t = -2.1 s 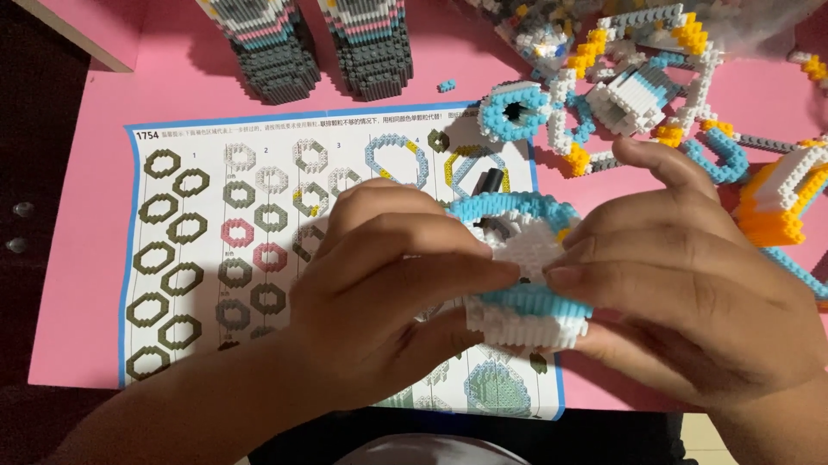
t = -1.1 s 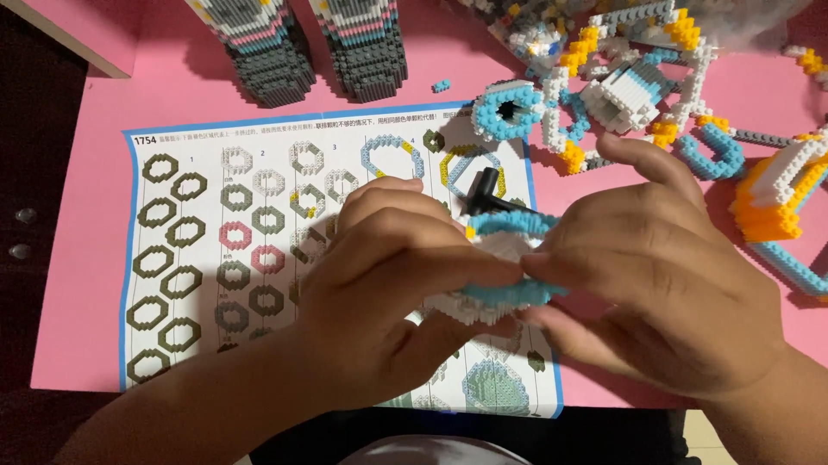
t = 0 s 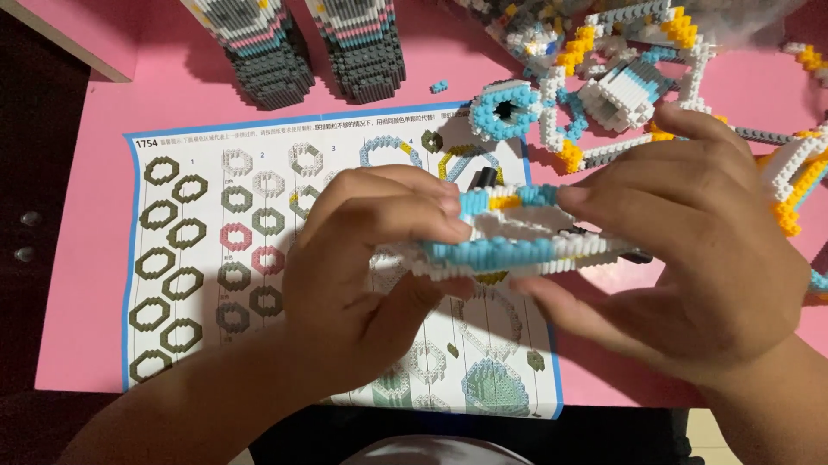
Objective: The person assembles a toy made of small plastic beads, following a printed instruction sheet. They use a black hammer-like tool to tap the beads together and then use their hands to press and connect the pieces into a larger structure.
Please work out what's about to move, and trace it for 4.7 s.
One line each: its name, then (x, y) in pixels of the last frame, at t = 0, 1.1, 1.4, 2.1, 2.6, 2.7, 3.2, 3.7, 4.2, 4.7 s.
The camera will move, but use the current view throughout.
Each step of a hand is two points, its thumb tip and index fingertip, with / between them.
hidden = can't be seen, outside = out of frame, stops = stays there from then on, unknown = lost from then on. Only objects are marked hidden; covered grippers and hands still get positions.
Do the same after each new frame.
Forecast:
blue and white bead ring assembly: (515, 235) (523, 257) (523, 260) (523, 255) (526, 258) (525, 253) (536, 253) (505, 256) (513, 240) (510, 256)
left hand: (461, 272)/(455, 232) (493, 306)/(495, 267) (505, 322)/(489, 252) (488, 304)/(495, 268) (497, 312)/(497, 259) (497, 308)/(496, 264) (478, 281)/(464, 224) (491, 279)/(486, 220) (476, 287)/(491, 233) (474, 291)/(502, 271)
right hand: (518, 275)/(569, 202) (527, 298)/(564, 222) (527, 301)/(565, 225) (525, 294)/(546, 236) (525, 299)/(555, 229) (529, 299)/(557, 225) (542, 282)/(599, 207) (554, 247)/(556, 215) (545, 290)/(568, 222) (542, 290)/(539, 259)

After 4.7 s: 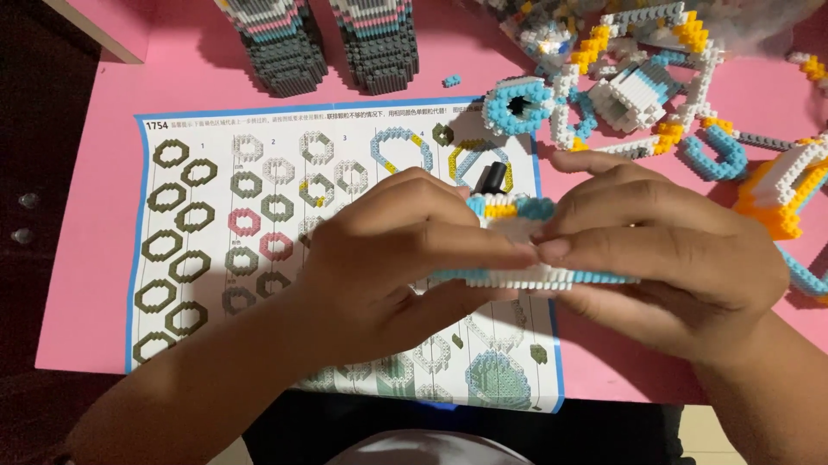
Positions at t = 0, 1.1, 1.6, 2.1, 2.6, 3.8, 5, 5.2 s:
blue and white bead ring assembly: (528, 245) (553, 250) (555, 256) (547, 270) (540, 263) (540, 254) (546, 227) (542, 236)
left hand: (493, 278)/(523, 258) (505, 278)/(519, 243) (505, 295)/(511, 254) (503, 328)/(528, 277) (502, 315)/(524, 271) (481, 300)/(511, 256) (483, 257)/(481, 184) (507, 283)/(510, 209)
right hand: (555, 281)/(554, 251) (563, 315)/(554, 241) (594, 296)/(583, 255) (548, 334)/(565, 272) (563, 328)/(558, 270) (561, 309)/(572, 251) (571, 263)/(602, 218) (553, 271)/(573, 224)

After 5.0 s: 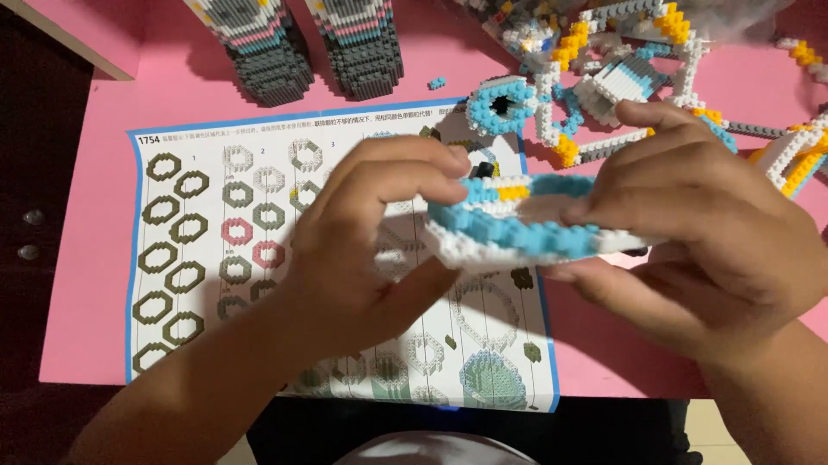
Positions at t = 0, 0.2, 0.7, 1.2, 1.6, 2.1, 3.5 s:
left hand: (458, 259)/(456, 187) (485, 284)/(484, 211) (488, 260)/(476, 210) (492, 285)/(480, 224) (484, 286)/(483, 244) (477, 288)/(481, 248) (469, 278)/(469, 240)
right hand: (553, 261)/(581, 215) (535, 270)/(552, 223) (528, 282)/(554, 201) (539, 269)/(561, 237) (519, 276)/(549, 229) (537, 286)/(568, 233) (566, 260)/(582, 220)

